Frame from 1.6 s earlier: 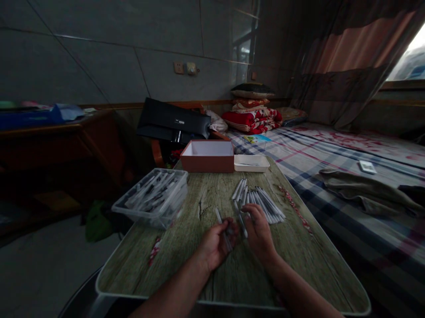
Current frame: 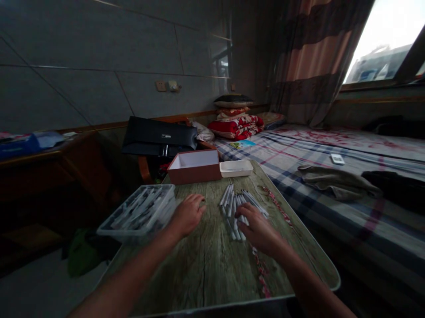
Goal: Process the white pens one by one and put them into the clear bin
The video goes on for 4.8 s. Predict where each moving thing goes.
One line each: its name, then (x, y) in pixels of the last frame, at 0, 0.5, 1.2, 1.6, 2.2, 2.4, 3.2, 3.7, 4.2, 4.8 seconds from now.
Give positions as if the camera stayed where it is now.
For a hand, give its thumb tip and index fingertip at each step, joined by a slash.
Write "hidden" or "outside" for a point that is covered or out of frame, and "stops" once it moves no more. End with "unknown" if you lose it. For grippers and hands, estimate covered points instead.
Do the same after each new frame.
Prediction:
pile of white pens: (240, 208) (241, 211) (223, 222) (223, 224) (221, 225) (222, 224) (223, 223) (225, 218) stops
left hand: (205, 206)/(206, 200) (239, 203)/(234, 195) (218, 214)/(219, 206) (212, 216)/(214, 207) (215, 198)/(219, 193) (221, 194)/(222, 192) (212, 199)/(215, 198) (155, 188)/(158, 187) (168, 195)/(172, 190) (224, 226)/(229, 225)
right hand: (241, 222)/(236, 219) (251, 211)/(252, 199) (232, 229)/(231, 216) (239, 223)/(232, 216) (242, 222)/(234, 217) (243, 223)/(235, 218) (241, 225)/(235, 219) (243, 220)/(238, 217) (241, 222)/(239, 222) (241, 226)/(240, 225)

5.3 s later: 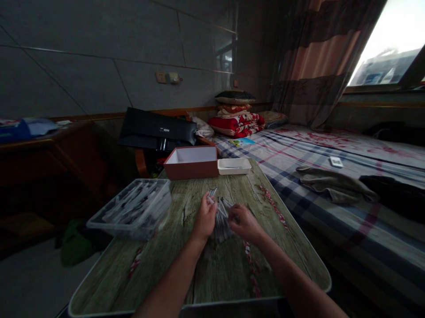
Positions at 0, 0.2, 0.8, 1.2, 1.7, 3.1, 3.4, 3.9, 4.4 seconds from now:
white pen: (212, 201) (218, 213) (216, 220) (214, 223) (214, 224) (209, 217) (205, 218) (210, 214) (218, 243)
left hand: (216, 203)/(212, 194) (214, 199)/(212, 197) (206, 198)/(208, 207) (203, 200)/(207, 209) (199, 201)/(199, 213) (199, 208)/(200, 205) (187, 208)/(188, 207) (197, 209)/(198, 209) (219, 224)/(219, 222)
right hand: (233, 223)/(230, 223) (227, 229)/(225, 227) (217, 222)/(219, 227) (217, 225)/(219, 232) (211, 226)/(214, 235) (218, 226)/(222, 229) (221, 229)/(224, 230) (219, 221)/(221, 226) (229, 218)/(224, 213)

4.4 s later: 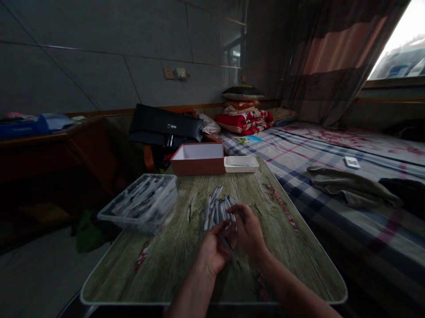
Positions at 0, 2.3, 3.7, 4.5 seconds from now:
left hand: (226, 223)/(226, 221) (165, 176)/(164, 172) (212, 215)/(219, 223) (216, 211)/(219, 221)
right hand: (237, 217)/(231, 212) (246, 218)/(243, 216) unknown

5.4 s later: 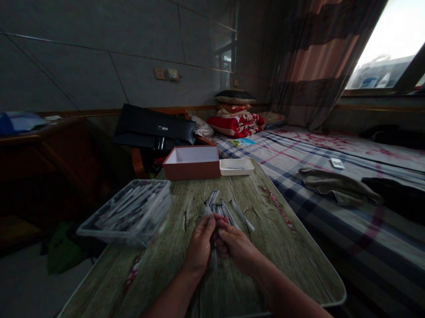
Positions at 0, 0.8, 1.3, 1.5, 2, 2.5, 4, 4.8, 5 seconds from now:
white pen: (212, 219) (203, 221) (207, 243) (214, 220) (203, 220) (203, 221) (193, 218) (210, 226) (197, 222)
left hand: (214, 219)/(218, 219) (202, 215)/(206, 217) (217, 230)/(220, 227) (218, 229)/(219, 219) (207, 217)/(210, 218) (208, 218)/(211, 220) (195, 214)/(198, 215) (211, 222)/(213, 218) (200, 214)/(202, 221)
right hand: (218, 230)/(211, 223) (221, 225)/(223, 236) (230, 214)/(236, 229) (233, 212)/(235, 228) (226, 218)/(226, 225) (226, 218)/(228, 232) (220, 233)/(221, 237) (219, 233)/(220, 235) (218, 236)/(217, 236)

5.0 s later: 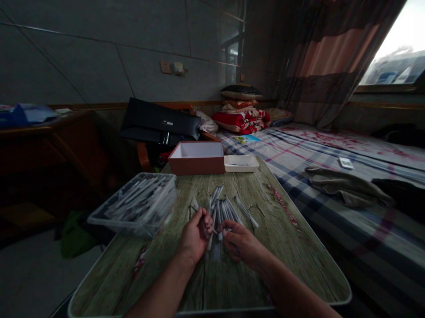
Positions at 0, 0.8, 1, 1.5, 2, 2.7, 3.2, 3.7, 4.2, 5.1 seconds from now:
pile of white pens: (223, 214) (223, 214) (223, 214) (223, 214) (223, 214) (223, 214) (223, 214) (223, 214) (224, 225) (223, 212)
white pen: (202, 216) (217, 242) (218, 243) (212, 233) (143, 178) (148, 184) hidden hidden hidden hidden
left hand: (205, 209)/(206, 215) (218, 224)/(220, 222) (219, 223)/(221, 221) (219, 225)/(219, 223) (151, 187)/(153, 185) (150, 180)/(152, 179) (130, 181)/(136, 181) (154, 182)/(156, 180) (205, 214)/(205, 205) (221, 213)/(224, 216)
right hand: (222, 230)/(222, 231) (227, 227)/(217, 219) (227, 231)/(218, 220) (241, 215)/(240, 207) (235, 216)/(237, 215) (242, 219)/(238, 215) (246, 221)/(238, 215) (246, 219)/(242, 212) (237, 215)/(234, 208) (224, 222)/(225, 229)

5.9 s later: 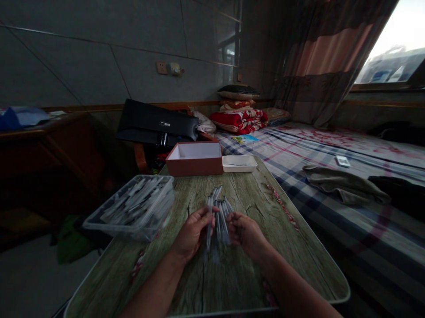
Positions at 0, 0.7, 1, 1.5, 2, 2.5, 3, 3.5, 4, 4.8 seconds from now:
white pen: (210, 225) (210, 223) (209, 219) (206, 217) (208, 216) (206, 216) (205, 215) (203, 215) (186, 215) (211, 225)
left hand: (213, 213)/(215, 210) (221, 223)/(226, 218) (218, 218)/(222, 217) (214, 215)/(218, 215) (213, 215)/(218, 216) (213, 215)/(217, 216) (209, 213)/(213, 215) (204, 210)/(208, 216) (190, 210)/(190, 204) (215, 219)/(215, 216)
right hand: (232, 222)/(230, 222) (234, 211)/(237, 228) (231, 213)/(233, 228) (228, 217)/(231, 225) (229, 219)/(229, 220) (231, 214)/(229, 226) (227, 219)/(230, 226) (223, 226)/(223, 230) (229, 277)/(229, 274) (235, 228)/(234, 223)

